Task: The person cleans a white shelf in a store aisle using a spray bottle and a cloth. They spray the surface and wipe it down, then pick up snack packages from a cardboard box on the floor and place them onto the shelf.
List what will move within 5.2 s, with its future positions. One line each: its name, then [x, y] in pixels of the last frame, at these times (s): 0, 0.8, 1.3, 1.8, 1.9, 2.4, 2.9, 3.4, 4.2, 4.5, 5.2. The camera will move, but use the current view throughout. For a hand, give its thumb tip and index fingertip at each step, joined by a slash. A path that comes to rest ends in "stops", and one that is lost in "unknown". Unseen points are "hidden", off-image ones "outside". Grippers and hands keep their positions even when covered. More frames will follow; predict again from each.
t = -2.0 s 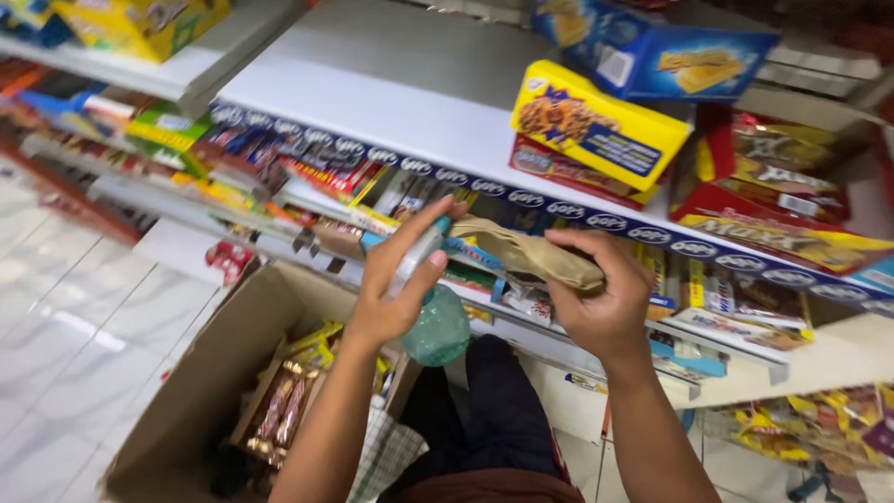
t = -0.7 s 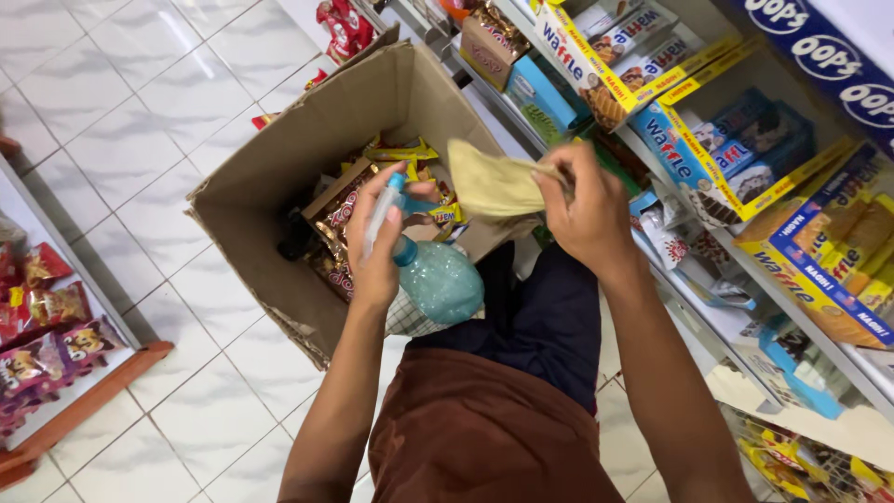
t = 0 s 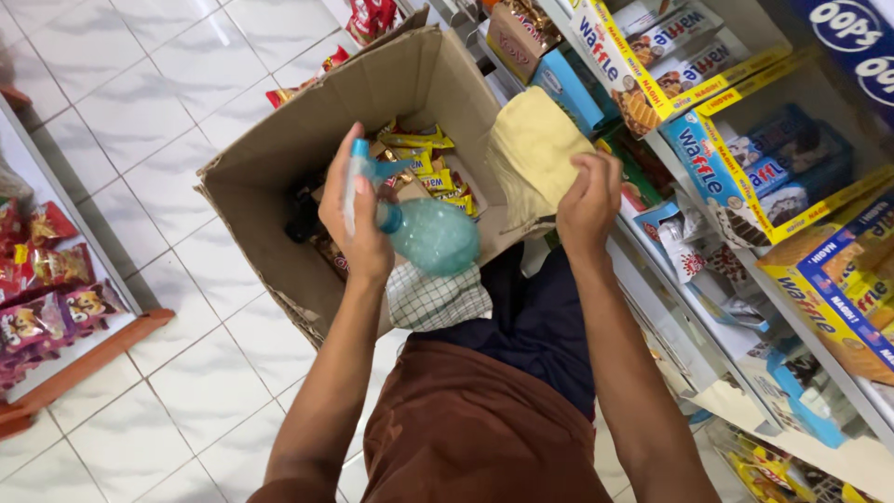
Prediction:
teal spray bottle: [423, 231] [473, 213] stops
yellow cloth: [539, 154] [522, 187] stops
brown Top bar display box: [361, 202] [380, 222] [378, 208] [376, 137] [383, 107] outside outside outside outside outside outside
left hand: [372, 176]/[366, 131] [369, 215]/[337, 211] [379, 242]/[369, 233] [357, 229]/[331, 191] [351, 207]/[324, 164] outside outside outside outside outside outside
right hand: [578, 169]/[577, 160] [443, 205]/[441, 181] [429, 227]/[440, 219] [439, 219]/[449, 180] [458, 211]/[470, 174] outside outside outside outside outside outside

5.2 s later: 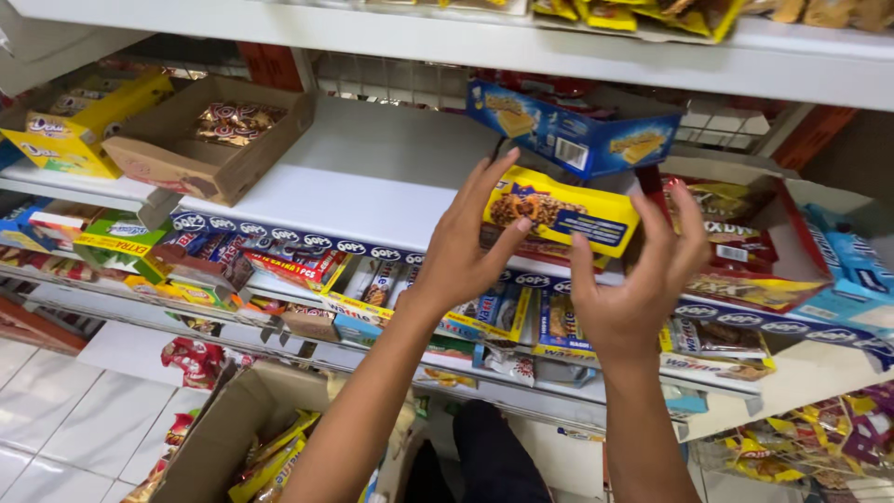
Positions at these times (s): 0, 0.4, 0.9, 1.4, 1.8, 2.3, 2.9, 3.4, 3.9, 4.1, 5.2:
yellow snack display box: [562, 212] [566, 219] [532, 213] [398, 223] [305, 219] [304, 193] [312, 173] [323, 167] stops
blue wafer display box: [573, 129] [555, 125] [562, 134] [444, 141] [406, 165] [399, 179] [426, 171] [436, 173] [436, 173] [445, 172] [565, 200]
red Beng-Beng display box: [548, 253] [548, 253] [548, 253] [548, 253] [548, 253] [548, 253] [548, 253] [548, 253] [554, 202] [564, 201] [449, 177]
left hand: [524, 226]/[508, 159] [560, 212]/[546, 154] [560, 245]/[521, 168] [407, 271]/[356, 243] [303, 277]/[255, 244] [272, 224]/[232, 190] [293, 223]/[253, 186] [323, 229]/[279, 190] [460, 251]/[445, 216] [465, 243]/[446, 225] [407, 277]/[392, 264]
right hand: [578, 239]/[635, 204] [586, 149]/[619, 92] [546, 183]/[569, 160] [436, 227]/[456, 199] [375, 229]/[391, 202] [333, 256]/[342, 232] [398, 249]/[395, 213] [423, 254]/[429, 212] [523, 262]/[538, 238] [538, 258]/[561, 239] [412, 252]/[416, 239]

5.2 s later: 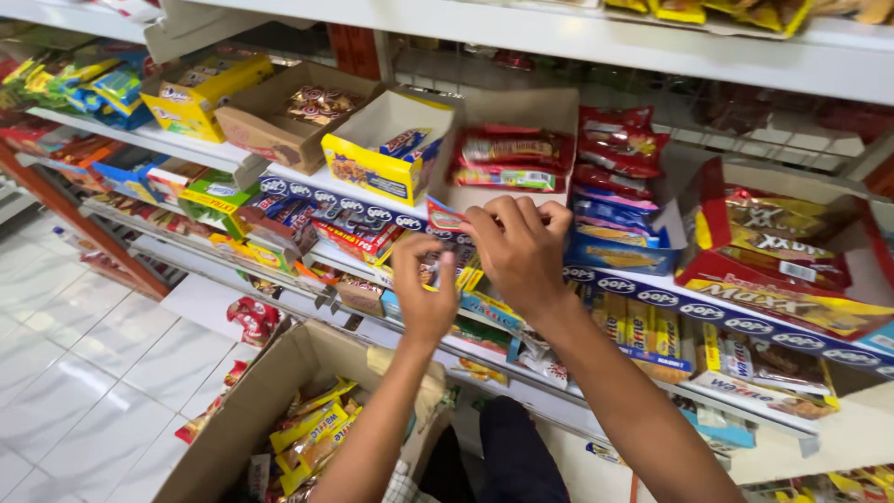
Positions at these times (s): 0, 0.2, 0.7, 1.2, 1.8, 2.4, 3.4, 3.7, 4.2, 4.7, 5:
blue wafer display box: [622, 196] [622, 196] [620, 184] [620, 179] [607, 247] hidden hidden hidden hidden hidden hidden
red Beng-Beng display box: [506, 165] [490, 174] [492, 170] [503, 173] [503, 204] hidden hidden hidden hidden hidden hidden
large cardboard box: [300, 426] [300, 426] [300, 426] [300, 426] [300, 426] [290, 469] [290, 462] [285, 464] [288, 462] [282, 464] [302, 459]
white checkered cloth: [398, 500] [398, 500] [398, 500] [398, 500] [398, 500] outside [373, 502] [378, 501] outside outside outside
left hand: [454, 255]/[442, 241] [437, 239]/[419, 211] [490, 232]/[476, 201] [506, 220]/[477, 203] [412, 418]/[402, 396] outside outside outside [293, 499]/[275, 483] outside/[318, 502] outside
right hand: [462, 230]/[467, 218] [448, 225]/[454, 209] [577, 255]/[597, 234] [557, 240]/[573, 222] [441, 379]/[446, 381] [383, 500]/[368, 488] [379, 497]/[369, 484] [379, 500]/[369, 485] outside outside outside

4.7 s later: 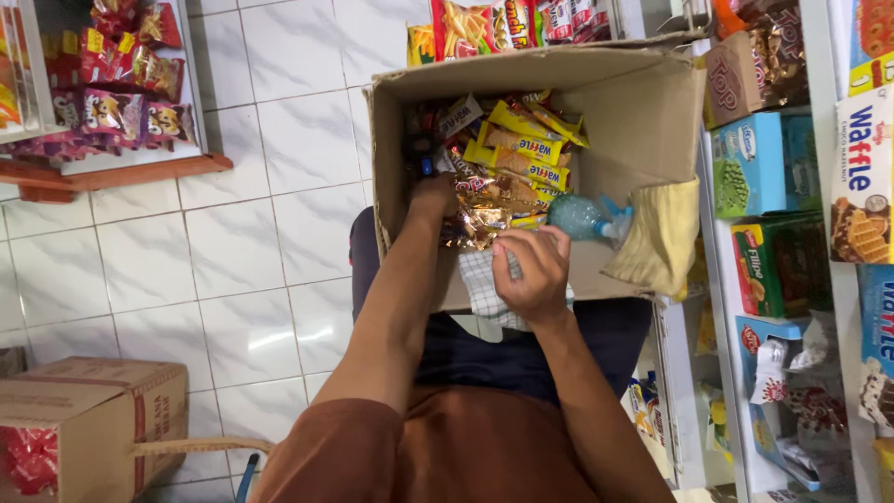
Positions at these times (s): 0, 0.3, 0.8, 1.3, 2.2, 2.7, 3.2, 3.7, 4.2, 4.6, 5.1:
large cardboard box: [534, 179] [542, 192] [548, 209] [548, 209] [548, 209] [548, 211] [541, 165] [535, 169] [559, 162] [527, 165] [527, 165]
white checkered cloth: [485, 286] [498, 297] [528, 311] [528, 311] [528, 311] [536, 308] [545, 254] [555, 249] [556, 265] [495, 270] [495, 270]
black barcode scanner: [422, 151] [424, 152] [504, 186] [602, 233] [624, 238] [621, 251] [678, 295] [654, 297] [663, 281] [673, 300] [690, 362]
gold Top chocolate bar: hidden hidden hidden hidden [523, 215] [571, 254] [611, 269] [595, 262] [595, 257] [602, 268] [599, 286]
left hand: [451, 200]/[453, 179] [449, 187]/[445, 166] [510, 213]/[501, 202] [559, 220]/[555, 229] [536, 216]/[528, 214] [546, 329]/[533, 288] [510, 269]/[534, 253] [525, 249]/[536, 239] [539, 279]/[543, 245] [598, 278]/[589, 250] [596, 277]/[600, 271]
right hand: [498, 246]/[500, 243] [502, 245]/[505, 242] [525, 221]/[521, 217] [583, 227]/[578, 221] [598, 227]/[595, 226] [572, 245]/[586, 233] [614, 262]/[640, 244] [597, 260]/[621, 239] [594, 261]/[612, 236] [609, 271]/[622, 247] [630, 307]/[640, 274]

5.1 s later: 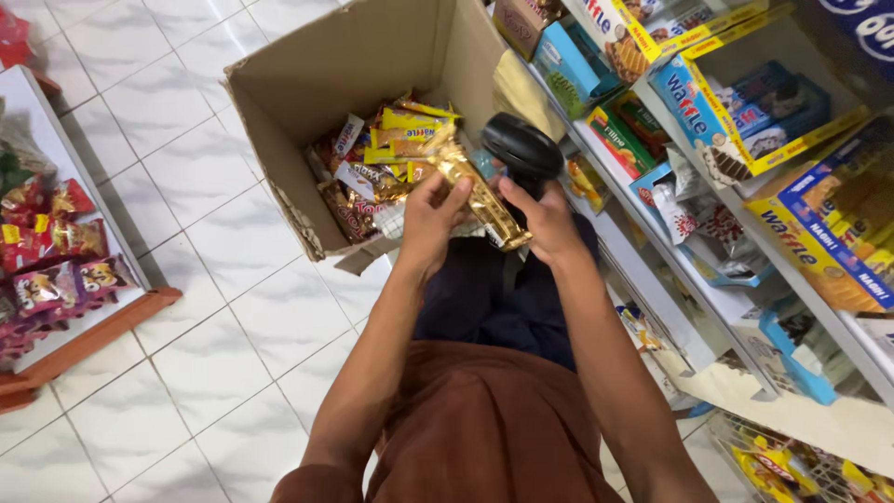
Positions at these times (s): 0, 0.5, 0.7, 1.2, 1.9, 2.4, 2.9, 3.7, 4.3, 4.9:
white checkered cloth: [393, 219] [393, 219] [393, 219] [393, 219] [393, 219] [393, 219] [393, 219] [452, 210] [468, 242] [462, 203]
black barcode scanner: [521, 152] [564, 178] [580, 165] [591, 144] [525, 204] [514, 206] [505, 212] [528, 205] [533, 199] [544, 175]
gold Top chocolate bar: [475, 189] [463, 176] [467, 165] [479, 141] [451, 126] [447, 130] [428, 138] [428, 175] [463, 178] [386, 163]
left hand: [467, 181]/[472, 180] [479, 183]/[471, 160] [482, 168]/[479, 153] [502, 150]/[497, 131] [463, 126]/[469, 114] [459, 128]/[463, 114] [444, 137]/[447, 122] [423, 161]/[435, 143] [460, 172]/[458, 154] [351, 130]/[400, 135]
right hand: [503, 187]/[499, 163] [522, 196]/[540, 169] [527, 178]/[555, 154] [533, 167]/[568, 133] [495, 215]/[495, 212] [483, 223]/[484, 223] [474, 225]/[476, 220] [476, 218]/[492, 198] [495, 213]/[511, 196] [494, 201]/[508, 175]

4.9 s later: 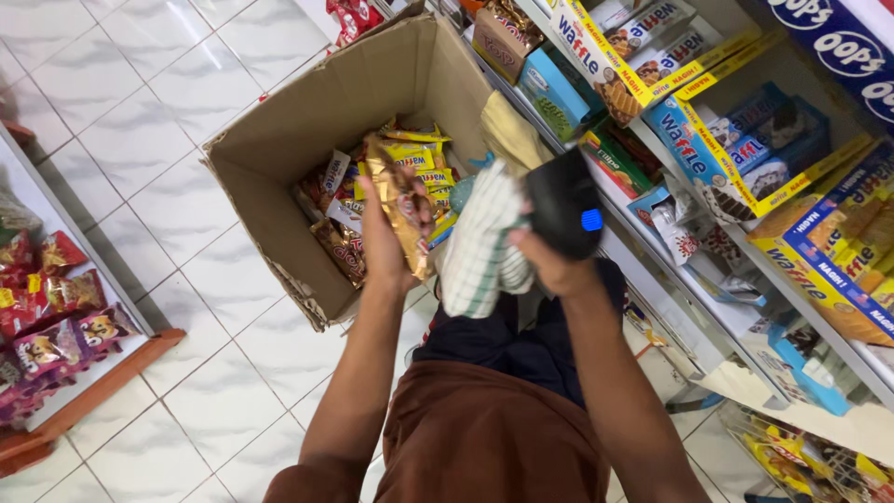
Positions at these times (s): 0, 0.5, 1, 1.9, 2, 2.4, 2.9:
white checkered cloth: [482, 240] [490, 238] [473, 218] stops
black barcode scanner: [564, 207] [541, 220] [579, 138] outside outside outside outside
gold Top chocolate bar: [398, 207] [432, 222] [488, 96] outside outside outside outside
left hand: [359, 179]/[409, 175] [431, 190]/[451, 176] [448, 39]/[512, 30] outside outside outside outside
right hand: [515, 236]/[526, 208] [526, 239]/[543, 208] [535, 157]/[549, 127] outside outside outside outside

